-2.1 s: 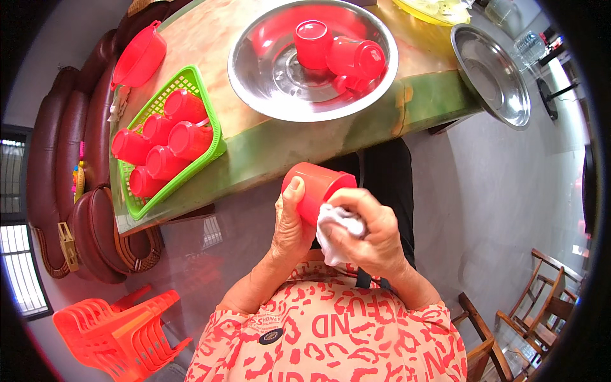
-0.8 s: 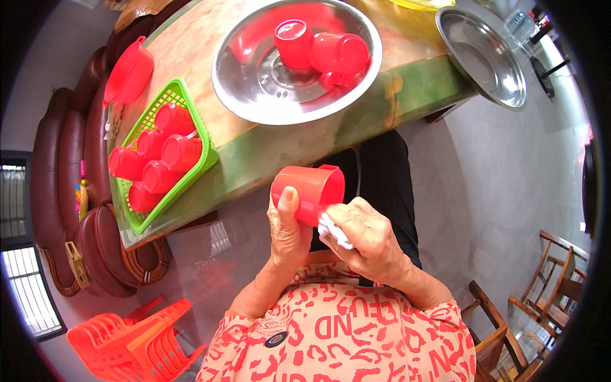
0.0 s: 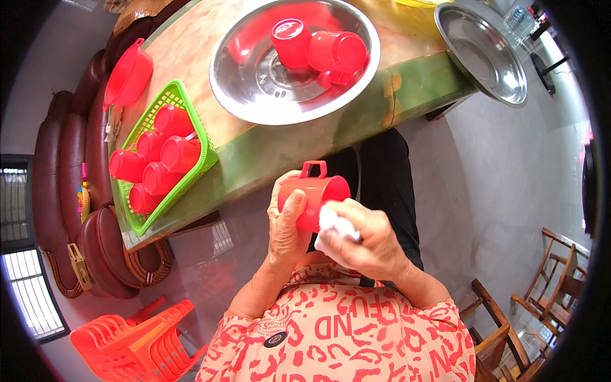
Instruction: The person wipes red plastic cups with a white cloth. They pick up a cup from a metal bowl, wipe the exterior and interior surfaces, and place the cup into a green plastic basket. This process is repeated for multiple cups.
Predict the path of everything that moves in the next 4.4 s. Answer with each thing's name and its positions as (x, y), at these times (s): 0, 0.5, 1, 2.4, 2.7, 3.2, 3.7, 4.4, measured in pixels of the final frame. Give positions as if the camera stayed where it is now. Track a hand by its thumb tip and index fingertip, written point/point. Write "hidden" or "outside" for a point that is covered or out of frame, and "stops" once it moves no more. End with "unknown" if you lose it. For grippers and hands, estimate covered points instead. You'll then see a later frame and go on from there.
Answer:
white cloth: (336, 227) (339, 235) (343, 178) (347, 234) (353, 211) (349, 202) (353, 229) (355, 193)
left hand: (293, 191)/(300, 172) (286, 189)/(293, 168) (299, 186)/(306, 173) (304, 194)/(306, 175) (305, 192)/(301, 172) (298, 193)/(302, 170) (298, 185)/(298, 167) (340, 210)/(293, 176)
right hand: (322, 235)/(321, 209) (332, 242)/(322, 220) (343, 217)/(334, 199) (332, 224)/(330, 222) (358, 184)/(343, 179) (349, 244)/(335, 228) (349, 244)/(349, 220) (347, 203)/(354, 182)

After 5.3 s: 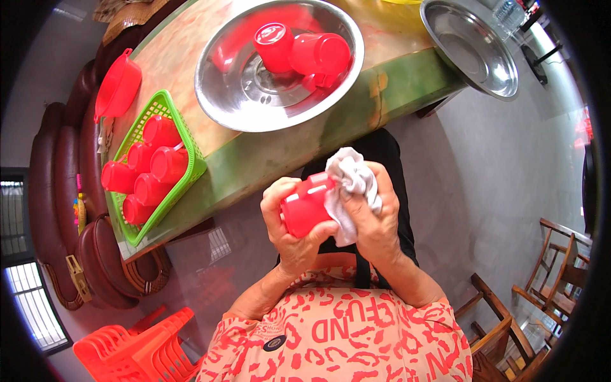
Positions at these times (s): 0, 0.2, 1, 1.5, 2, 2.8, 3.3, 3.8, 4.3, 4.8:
red plastic cup: (308, 205) (306, 193) (315, 199) (317, 202) (314, 199) (319, 199) (321, 205) (313, 194) stops
white cloth: (351, 188) (330, 217) (333, 195) (351, 193) (334, 198) (344, 198) (342, 195) (326, 191) (340, 187) (340, 186)
left hand: (341, 226)/(288, 186) (304, 203)/(287, 176) (280, 186)/(314, 168) (294, 194)/(301, 175) (303, 197)/(293, 176) (311, 204)/(300, 176) (328, 218)/(309, 208) (315, 210)/(300, 203) (307, 211)/(296, 202) (303, 205)/(294, 200)
right hand: (342, 191)/(345, 170) (326, 223)/(338, 203) (326, 219)/(324, 187) (339, 194)/(340, 175) (323, 198)/(323, 182) (333, 207)/(333, 191) (337, 207)/(334, 191) (323, 216)/(315, 202) (333, 203)/(329, 181) (338, 190)/(334, 175)

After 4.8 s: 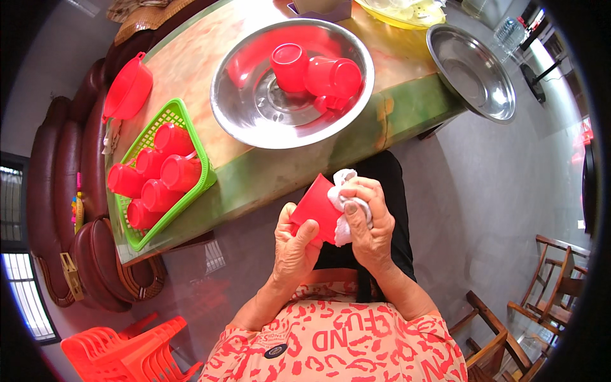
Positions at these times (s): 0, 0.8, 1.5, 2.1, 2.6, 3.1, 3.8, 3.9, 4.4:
red plastic cup: (317, 211) (322, 211) (323, 206) (326, 207) (329, 212) (327, 205) (334, 208) (334, 211) (331, 207)
white cloth: (347, 203) (352, 206) (354, 208) (369, 200) (369, 212) (367, 219) (357, 231) (363, 225) (368, 208)
left hand: (312, 220)/(302, 215) (319, 230)/(321, 205) (312, 215)/(318, 192) (310, 214)/(319, 189) (314, 218)/(325, 195) (312, 211)/(319, 189) (324, 221)/(324, 199) (327, 224)/(328, 201) (325, 217)/(326, 195)
right hand: (346, 206)/(343, 192) (332, 246)/(347, 213) (343, 239)/(340, 234) (358, 220)/(358, 205) (351, 213)/(356, 199) (358, 227)/(366, 196) (346, 239)/(354, 222) (352, 228)/(363, 203) (364, 205)/(375, 186)

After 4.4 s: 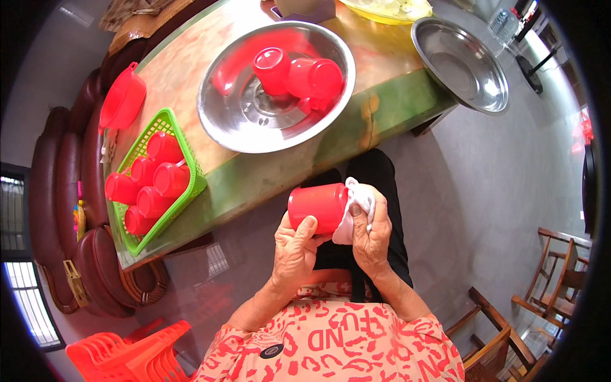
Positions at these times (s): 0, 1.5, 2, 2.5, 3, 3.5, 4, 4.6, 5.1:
red plastic cup: (318, 208) (326, 218) (339, 222) (335, 231) (326, 221) (337, 230) (333, 229) (325, 225) (333, 235)
white cloth: (355, 208) (333, 223) (358, 216) (341, 223) (332, 228) (367, 218) (352, 227) (346, 233) (361, 226)
left hand: (312, 218)/(313, 197) (336, 242)/(337, 216) (342, 251)/(345, 228) (348, 262)/(353, 241) (341, 252)/(345, 229) (344, 258)/(350, 237) (340, 255)/(347, 235) (342, 251)/(342, 230) (348, 263)/(352, 244)
right hand: (351, 205)/(361, 186) (332, 237)/(327, 225) (345, 211)/(341, 196) (336, 228)/(331, 215) (330, 249)/(323, 232) (370, 200)/(356, 198) (346, 245)/(346, 226) (338, 259)/(340, 225) (349, 242)/(349, 217)

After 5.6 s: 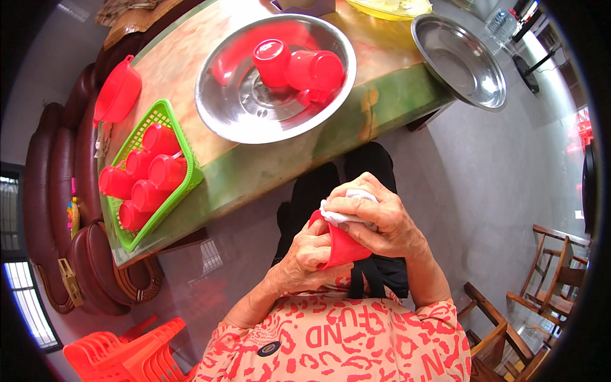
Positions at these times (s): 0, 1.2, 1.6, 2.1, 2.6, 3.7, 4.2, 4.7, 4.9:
red plastic cup: (340, 239) (329, 224) (334, 223) (356, 206) (365, 204) (299, 211) (296, 208) (312, 218) (307, 221)
white cloth: (347, 209) (355, 226) (372, 208) (389, 199) (382, 213) (333, 214) (329, 215) (349, 197) (346, 214)
left hand: (351, 270)/(356, 253) (348, 252)/(353, 232) (342, 251)/(345, 230) (365, 234)/(369, 216) (362, 216)/(369, 204) (313, 241)/(315, 221) (307, 238)/(308, 216) (309, 241)/(310, 225) (284, 216)/(293, 219)
right hand: (343, 228)/(331, 209) (357, 240)/(347, 222) (364, 223)/(361, 201) (382, 212)/(381, 193) (377, 226)/(374, 209) (326, 227)/(312, 206) (327, 225)/(312, 207) (341, 209)/(334, 192) (337, 227)/(331, 207)

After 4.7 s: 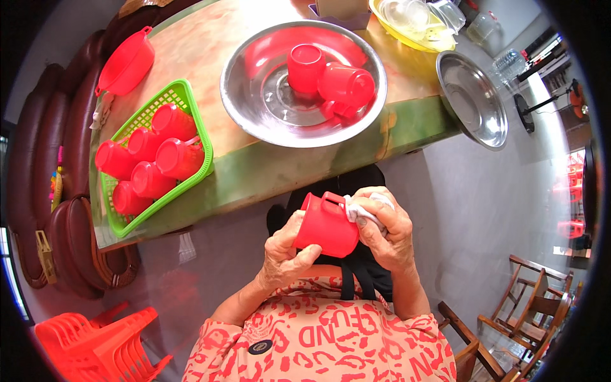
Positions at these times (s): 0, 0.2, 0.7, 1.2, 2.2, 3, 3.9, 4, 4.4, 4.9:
red plastic cup: (327, 226) (323, 228) (335, 247) (322, 250) (341, 234) (330, 230) (317, 214) (315, 212) (320, 217) (321, 225)
white cloth: (367, 210) (363, 226) (362, 213) (355, 227) (369, 211) (364, 205) (335, 235) (333, 233) (355, 219) (361, 225)
left hand: (322, 248)/(325, 232) (302, 221)/(308, 225) (315, 225)/(327, 230) (300, 216)/(311, 235) (344, 239)/(321, 231) (317, 226)/(306, 230) (304, 212)/(301, 214) (303, 210)/(300, 213) (305, 201)/(297, 211) (325, 205)/(308, 191)
right hand: (357, 221)/(354, 204) (351, 237)/(350, 218) (352, 228)/(347, 209) (346, 241)/(342, 225) (353, 219)/(358, 202) (349, 217)/(358, 194) (331, 246)/(327, 229) (331, 245)/(325, 227) (347, 222)/(347, 204) (345, 236)/(348, 217)

